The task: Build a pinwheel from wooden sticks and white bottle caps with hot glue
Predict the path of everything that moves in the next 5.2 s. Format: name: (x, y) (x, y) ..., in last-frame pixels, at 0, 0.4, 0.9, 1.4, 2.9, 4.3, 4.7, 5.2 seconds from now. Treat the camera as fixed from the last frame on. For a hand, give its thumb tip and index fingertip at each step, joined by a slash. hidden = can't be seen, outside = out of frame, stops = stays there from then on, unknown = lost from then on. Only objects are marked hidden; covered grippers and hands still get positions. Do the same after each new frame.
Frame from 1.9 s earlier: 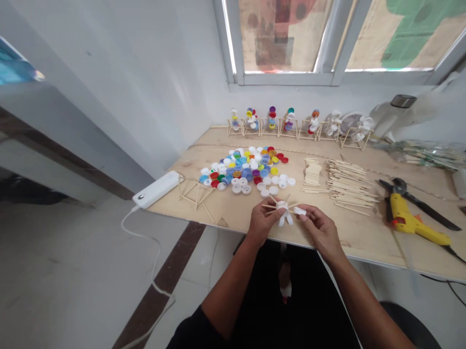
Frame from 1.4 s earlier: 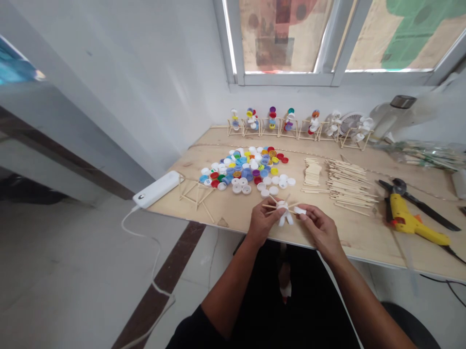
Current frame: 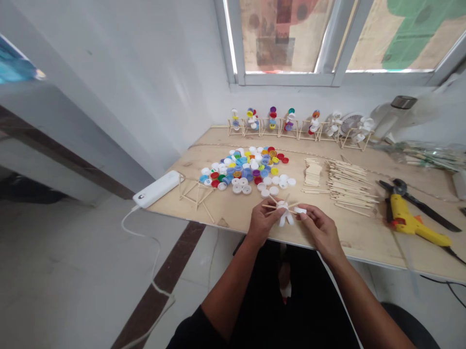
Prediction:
right hand: (300, 215)/(298, 207) (300, 217)/(298, 208) (300, 216)/(298, 207) (301, 214)/(298, 206) (301, 213)/(299, 208) (303, 212)/(300, 207) (305, 206)/(304, 199) (303, 204)/(299, 204)

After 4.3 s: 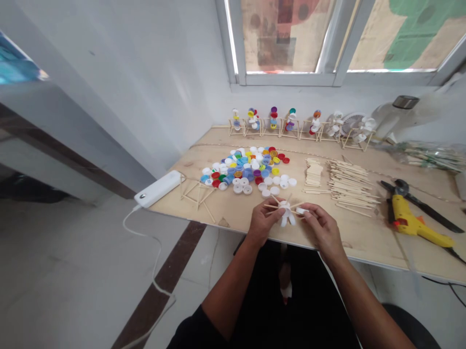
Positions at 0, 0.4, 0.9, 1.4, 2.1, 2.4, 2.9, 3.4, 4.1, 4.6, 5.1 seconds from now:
yellow hot glue gun: (410, 220) (410, 220) (410, 220) (410, 220) (410, 220) (410, 220) (410, 220) (410, 220) (413, 219) (411, 220) (400, 220)
right hand: (304, 212)/(301, 208) (306, 207)/(305, 199) (304, 205)/(300, 204) (303, 205)/(301, 206) (304, 205)/(303, 205) (304, 207)/(302, 206) (308, 208)/(304, 206) (388, 216)/(389, 205) (417, 230)/(417, 216) (410, 229)/(406, 217) unknown

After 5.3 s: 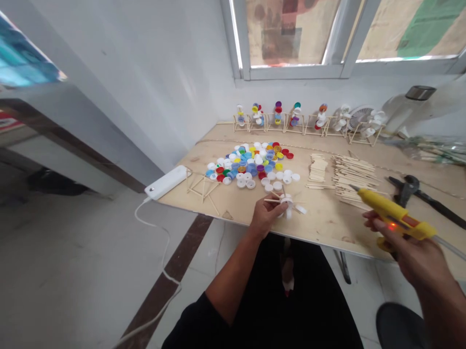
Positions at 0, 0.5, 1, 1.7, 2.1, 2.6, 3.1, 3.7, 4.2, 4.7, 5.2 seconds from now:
yellow hot glue gun: (394, 213) (335, 222) (335, 223) (331, 223) stops
right hand: (373, 220)/(370, 214) (327, 234)/(322, 224) (325, 233)/(321, 228) (321, 231)/(325, 234) stops

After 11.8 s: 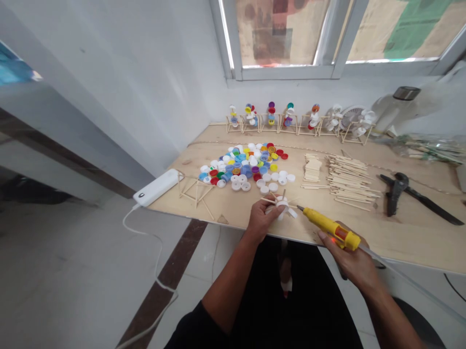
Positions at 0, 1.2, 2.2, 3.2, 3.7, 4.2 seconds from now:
right hand: (320, 234)/(324, 233) (320, 233)/(330, 241) (320, 232)/(326, 240) (320, 233)/(324, 237) (321, 234)/(325, 236) (321, 234)/(322, 230)

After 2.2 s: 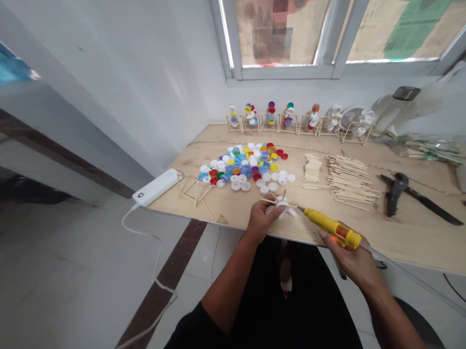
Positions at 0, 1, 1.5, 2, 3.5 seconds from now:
right hand: (320, 233)/(326, 240) (320, 233)/(324, 238) (321, 234)/(325, 236) (321, 234)/(322, 230) (320, 235)/(324, 235)

